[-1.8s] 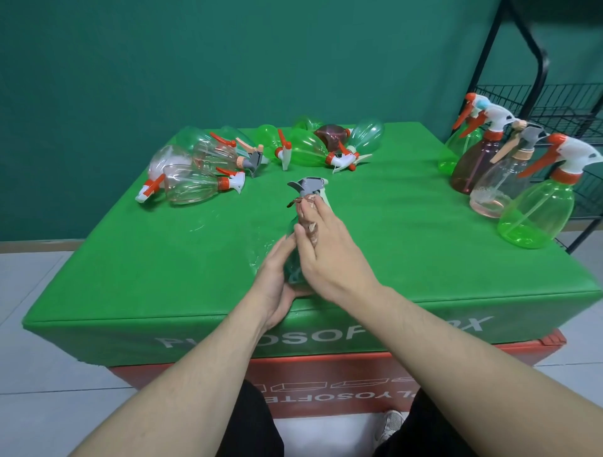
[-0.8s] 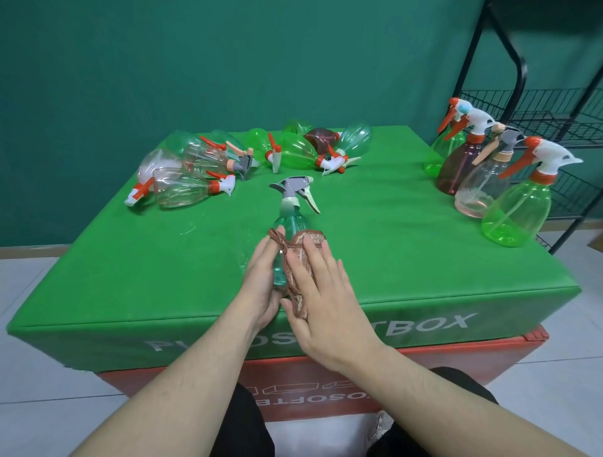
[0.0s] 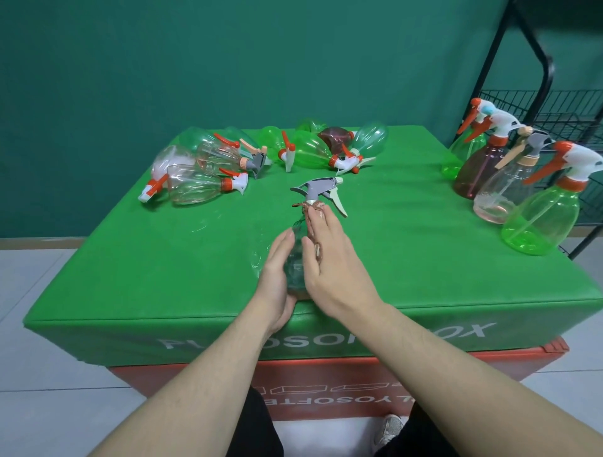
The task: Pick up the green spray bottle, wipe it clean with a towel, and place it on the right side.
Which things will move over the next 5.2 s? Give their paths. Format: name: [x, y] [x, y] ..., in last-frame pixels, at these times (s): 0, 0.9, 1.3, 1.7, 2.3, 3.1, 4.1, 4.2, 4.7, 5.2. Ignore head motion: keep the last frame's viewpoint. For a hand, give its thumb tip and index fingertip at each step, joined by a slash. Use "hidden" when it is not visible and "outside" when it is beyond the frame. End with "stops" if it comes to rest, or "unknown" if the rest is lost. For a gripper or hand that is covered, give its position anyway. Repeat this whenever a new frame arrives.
teal-green spray bottle with grey head: [299, 249] [310, 253] [307, 252] [310, 245] [312, 247] [308, 244] [306, 246] [306, 247] [308, 241] [305, 253]
brown striped towel: [315, 241] [324, 234] [321, 235] [324, 257] [326, 228] [321, 252] [316, 222] [316, 226] [322, 259] [309, 219]
left hand: [298, 236]/[306, 229] [321, 246]/[313, 232] [309, 244]/[312, 235] [314, 235]/[307, 225] [335, 256]/[317, 227] [303, 227]/[302, 226] [317, 238]/[311, 232] [313, 236]/[312, 232] [302, 233]/[304, 234] [318, 237]/[320, 236]
right hand: [304, 238]/[309, 205] [321, 246]/[321, 208] [318, 243]/[317, 207] [317, 295]/[321, 247] [325, 245]/[321, 207] [316, 290]/[312, 245] [315, 234]/[312, 202] [315, 247]/[312, 211] [317, 296]/[311, 252] [311, 243]/[306, 210]

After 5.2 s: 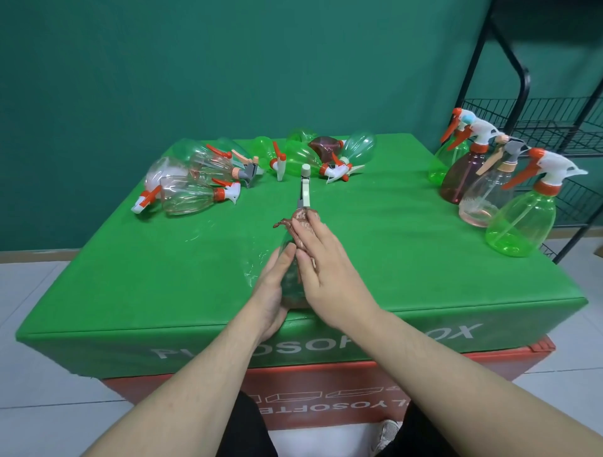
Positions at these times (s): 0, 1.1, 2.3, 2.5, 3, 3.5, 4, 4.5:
teal-green spray bottle with grey head: [295, 260] [289, 255] [288, 245] [286, 255] [294, 260] [287, 248] [291, 260] [291, 249]
brown striped towel: [298, 227] [301, 243] [303, 249] [300, 235] [304, 230] [302, 258] [300, 235] [303, 226]
left hand: [306, 244]/[310, 244] [291, 246]/[316, 248] [285, 236]/[298, 244] [285, 241]/[312, 241] [302, 243]/[314, 248] [285, 234]/[290, 245] [299, 243]/[307, 244] [304, 247]/[309, 247]
right hand: [299, 250]/[294, 218] [298, 269]/[290, 231] [299, 281]/[291, 239] [296, 266]/[287, 227] [301, 244]/[297, 212] [300, 291]/[293, 249] [301, 263]/[294, 225] [302, 238]/[295, 213]

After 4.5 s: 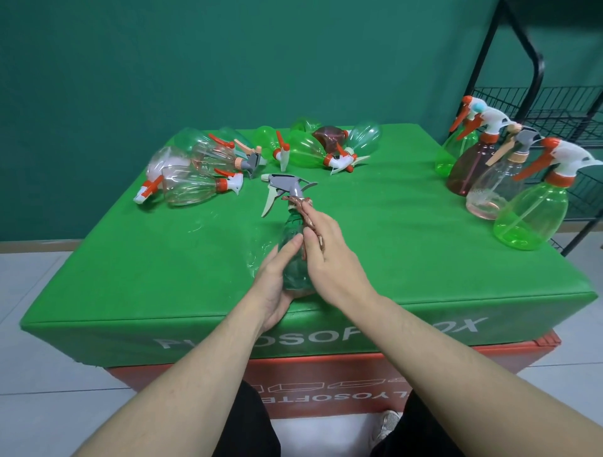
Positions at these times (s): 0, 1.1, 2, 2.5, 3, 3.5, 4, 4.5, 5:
teal-green spray bottle with grey head: [295, 240] [310, 225] [316, 226] [359, 224] [479, 232] [552, 244] [551, 243] [567, 244] [567, 244]
brown striped towel: [307, 217] [346, 248] [345, 276] [387, 284] [567, 294] outside outside [583, 318] [420, 270]
left hand: [308, 239]/[313, 238] [313, 215]/[341, 226] [352, 237]/[319, 216] [395, 241]/[361, 209] [540, 249]/[485, 214] outside/[562, 216] outside/[538, 214] [514, 271]/[498, 251] [345, 244]/[344, 235]
right hand: [306, 229]/[300, 203] [356, 226]/[324, 224] [364, 232]/[329, 226] [409, 240]/[383, 245] [571, 274]/[554, 262] outside outside [581, 285]/[583, 288] [417, 241]/[409, 251]

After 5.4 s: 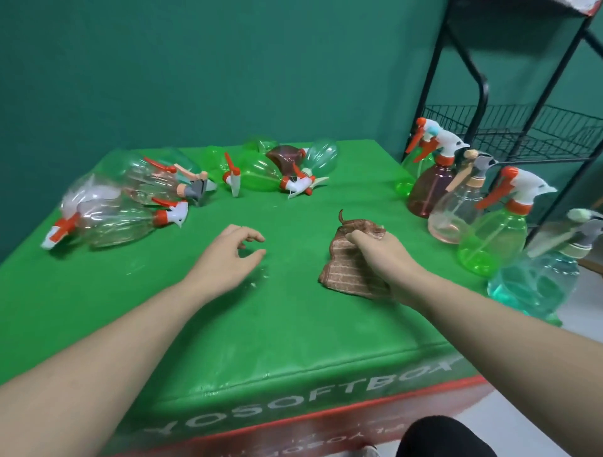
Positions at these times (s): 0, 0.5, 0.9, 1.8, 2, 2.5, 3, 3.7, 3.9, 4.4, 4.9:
brown striped towel: [354, 261] [343, 213] [344, 215] [347, 219] [353, 228] [355, 279] [349, 351] [353, 327] [343, 312] [288, 278] [334, 285]
green spray bottle with white and orange head: [263, 173] [263, 173] [261, 171] [269, 190] [276, 204] [282, 260] [273, 333] [257, 315] [256, 323] [264, 325] [264, 311]
left hand: [266, 251]/[267, 240] [276, 203]/[289, 173] [269, 198]/[289, 183] [290, 204]/[298, 200] [302, 220]/[305, 205] [313, 271]/[316, 246] [322, 354]/[318, 298] [276, 355]/[268, 278] [276, 363]/[269, 287] [280, 361]/[277, 290] [281, 340]/[276, 275]
right hand: [346, 236]/[347, 243] [342, 194]/[344, 199] [344, 195]/[345, 202] [347, 201]/[351, 208] [353, 209]/[356, 216] [356, 236]/[348, 252] [330, 301]/[329, 309] [366, 298]/[361, 301] [353, 288]/[345, 292] [330, 269]/[296, 267] [360, 264]/[320, 259]

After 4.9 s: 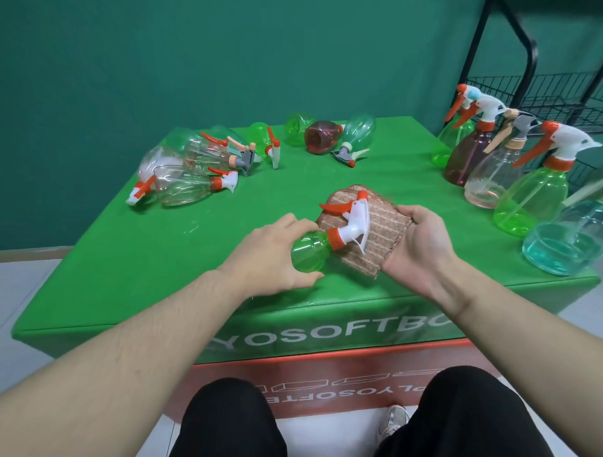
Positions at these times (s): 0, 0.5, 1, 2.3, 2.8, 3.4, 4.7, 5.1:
brown striped towel: [371, 231] [333, 218] [375, 246] [361, 244] [356, 230] [377, 230] [338, 241] [325, 226]
green spray bottle with white and orange head: [309, 251] [314, 251] [309, 241] [295, 244] [301, 247] [286, 257] [293, 260] [294, 261]
left hand: [324, 272]/[320, 222] [326, 273]/[323, 224] [327, 262]/[314, 214] [313, 259]/[300, 214] [316, 266]/[305, 221] [304, 291]/[290, 228] [302, 280]/[299, 229] [307, 281]/[300, 230]
right hand: [396, 212]/[359, 207] [367, 208]/[337, 206] [401, 221]/[373, 220] [361, 228]/[347, 236] [351, 207]/[336, 224] [385, 203]/[382, 210] [357, 269]/[342, 245] [330, 234]/[317, 216]

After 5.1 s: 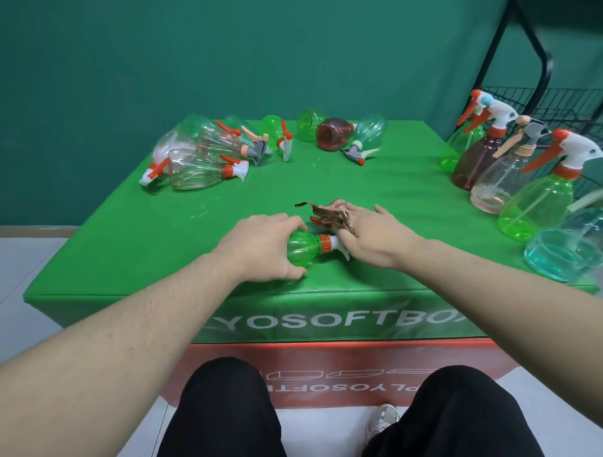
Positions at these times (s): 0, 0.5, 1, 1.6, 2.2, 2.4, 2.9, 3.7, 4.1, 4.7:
brown striped towel: [333, 217] [338, 219] [330, 218] [317, 224] [314, 221] [317, 215] [354, 208] [371, 235] [375, 243] [361, 224]
green spray bottle with white and orange head: [301, 248] [298, 250] [298, 248] [299, 252] [298, 250] [297, 250] [296, 249] [290, 240] [288, 230] [327, 227]
left hand: [312, 268]/[309, 219] [308, 270]/[301, 223] [307, 269]/[295, 223] [310, 272]/[298, 228] [311, 270]/[296, 227] [309, 272]/[296, 228] [308, 271]/[295, 224] [290, 268]/[293, 211] [306, 251]/[286, 199] [339, 245]/[319, 193]
right hand: [337, 224]/[325, 207] [343, 226]/[326, 208] [335, 224]/[322, 208] [326, 233]/[318, 226] [321, 227]/[325, 234] [319, 211]/[325, 225] [360, 193]/[344, 221] [388, 212]/[368, 220] [388, 219]/[370, 226] [371, 195]/[355, 197]

